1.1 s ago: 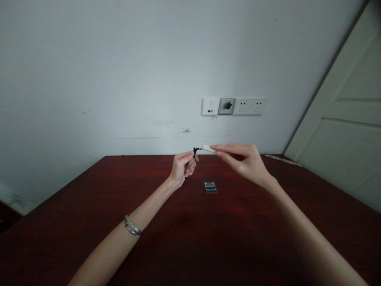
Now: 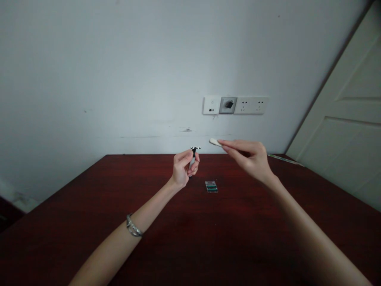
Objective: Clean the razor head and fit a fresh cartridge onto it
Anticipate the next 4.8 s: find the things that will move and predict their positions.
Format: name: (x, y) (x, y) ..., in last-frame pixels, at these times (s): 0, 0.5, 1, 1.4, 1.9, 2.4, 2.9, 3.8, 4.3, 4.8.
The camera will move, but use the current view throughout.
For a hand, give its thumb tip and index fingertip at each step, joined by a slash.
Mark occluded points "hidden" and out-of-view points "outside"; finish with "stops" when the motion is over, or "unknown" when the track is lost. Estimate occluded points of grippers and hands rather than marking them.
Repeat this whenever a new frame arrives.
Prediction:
gray and black razor handle: (192, 161) (192, 163) (193, 164) (195, 165) (195, 165) (195, 165) (198, 167) (195, 163) (193, 163) (191, 163)
long white cleaning brush: (236, 151) (231, 157) (228, 160) (229, 160) (229, 159) (227, 160) (230, 161) (232, 155) (233, 156) (218, 161)
left hand: (193, 152)/(198, 160) (194, 154)/(197, 163) (194, 154)/(197, 163) (196, 156)/(199, 164) (196, 157)/(200, 165) (197, 157)/(200, 165) (200, 161)/(202, 169) (194, 151)/(199, 161) stops
right hand: (226, 149)/(217, 143) (220, 157)/(208, 151) (213, 162)/(202, 156) (213, 162)/(203, 156) (215, 161)/(203, 153) (214, 159)/(203, 151) (218, 163)/(208, 158) (219, 153)/(209, 147) (219, 153)/(210, 146) (207, 155)/(200, 145)

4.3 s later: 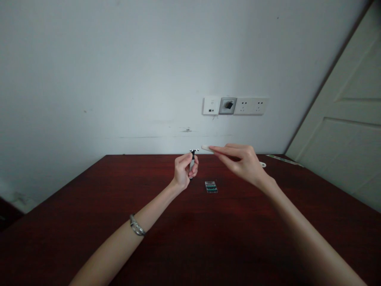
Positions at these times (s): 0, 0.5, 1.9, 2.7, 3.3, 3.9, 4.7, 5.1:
gray and black razor handle: (192, 164) (191, 164) (193, 165) (182, 157) (183, 157) (182, 157) (186, 160) (187, 162)
long white cleaning brush: (232, 156) (217, 162) (213, 173) (214, 184) (212, 182) (201, 196) (199, 209) (199, 208)
left hand: (192, 154)/(197, 162) (192, 154)/(196, 162) (194, 156)/(196, 165) (183, 145)/(187, 153) (184, 146)/(188, 153) (183, 145)/(187, 154) (187, 149)/(191, 157) (188, 151)/(192, 159)
right hand: (218, 154)/(209, 147) (207, 156)/(200, 146) (201, 160)/(191, 156) (203, 174)/(202, 169) (202, 172)/(203, 174) (193, 182)/(194, 186) (194, 195)/(197, 198) (197, 184)/(202, 188)

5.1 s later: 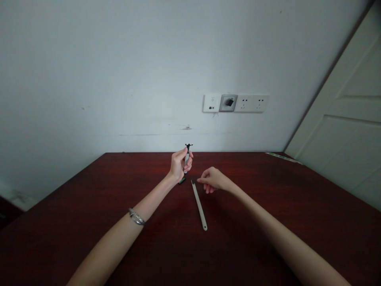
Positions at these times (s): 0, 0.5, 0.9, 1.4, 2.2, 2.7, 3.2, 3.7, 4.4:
right hand: (197, 181)/(202, 185) (217, 180)/(213, 182) stops

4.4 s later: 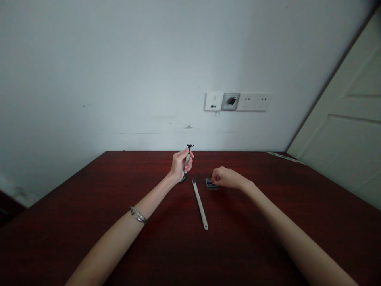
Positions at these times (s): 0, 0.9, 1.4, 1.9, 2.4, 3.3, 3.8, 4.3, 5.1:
gray and black razor handle: (188, 159) (185, 156) (183, 154) (190, 156) (194, 153) (199, 160) stops
green and black razor cartridge: hidden (207, 162) (201, 148) (203, 149) (203, 144) (198, 148) stops
left hand: (189, 148)/(193, 157) (186, 145)/(190, 154) (183, 143)/(188, 152) (192, 149)/(195, 152) (197, 151)/(198, 153) (201, 160)/(200, 164) stops
right hand: (217, 182)/(214, 183) (212, 164)/(209, 165) (205, 151)/(204, 151) (208, 150)/(207, 151) (207, 145)/(206, 145) (204, 149)/(202, 150) stops

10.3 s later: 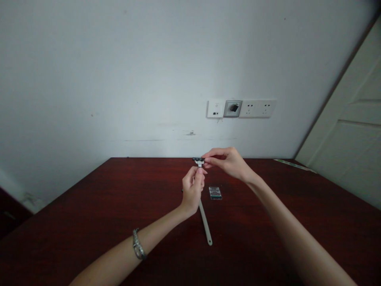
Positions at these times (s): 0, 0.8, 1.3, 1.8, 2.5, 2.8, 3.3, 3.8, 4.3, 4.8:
green and black razor cartridge: (199, 159) (199, 159) (199, 159) (198, 160) (199, 160) (199, 160) (197, 156) (190, 151) stops
left hand: (201, 169)/(205, 175) (202, 169)/(205, 175) (202, 169)/(205, 174) (201, 170)/(205, 174) (201, 168)/(205, 173) (204, 169)/(206, 172) (200, 166)/(204, 166) (200, 160)/(199, 158) (200, 162)/(195, 161) (198, 161)/(193, 161)
right hand: (205, 161)/(203, 161) (204, 161)/(203, 161) (204, 161)/(203, 160) (204, 161)/(204, 162) (205, 161)/(203, 162) (206, 160)/(203, 160) (211, 156)/(206, 156) (213, 159)/(206, 158) (201, 172)/(206, 180) (194, 176)/(200, 179)

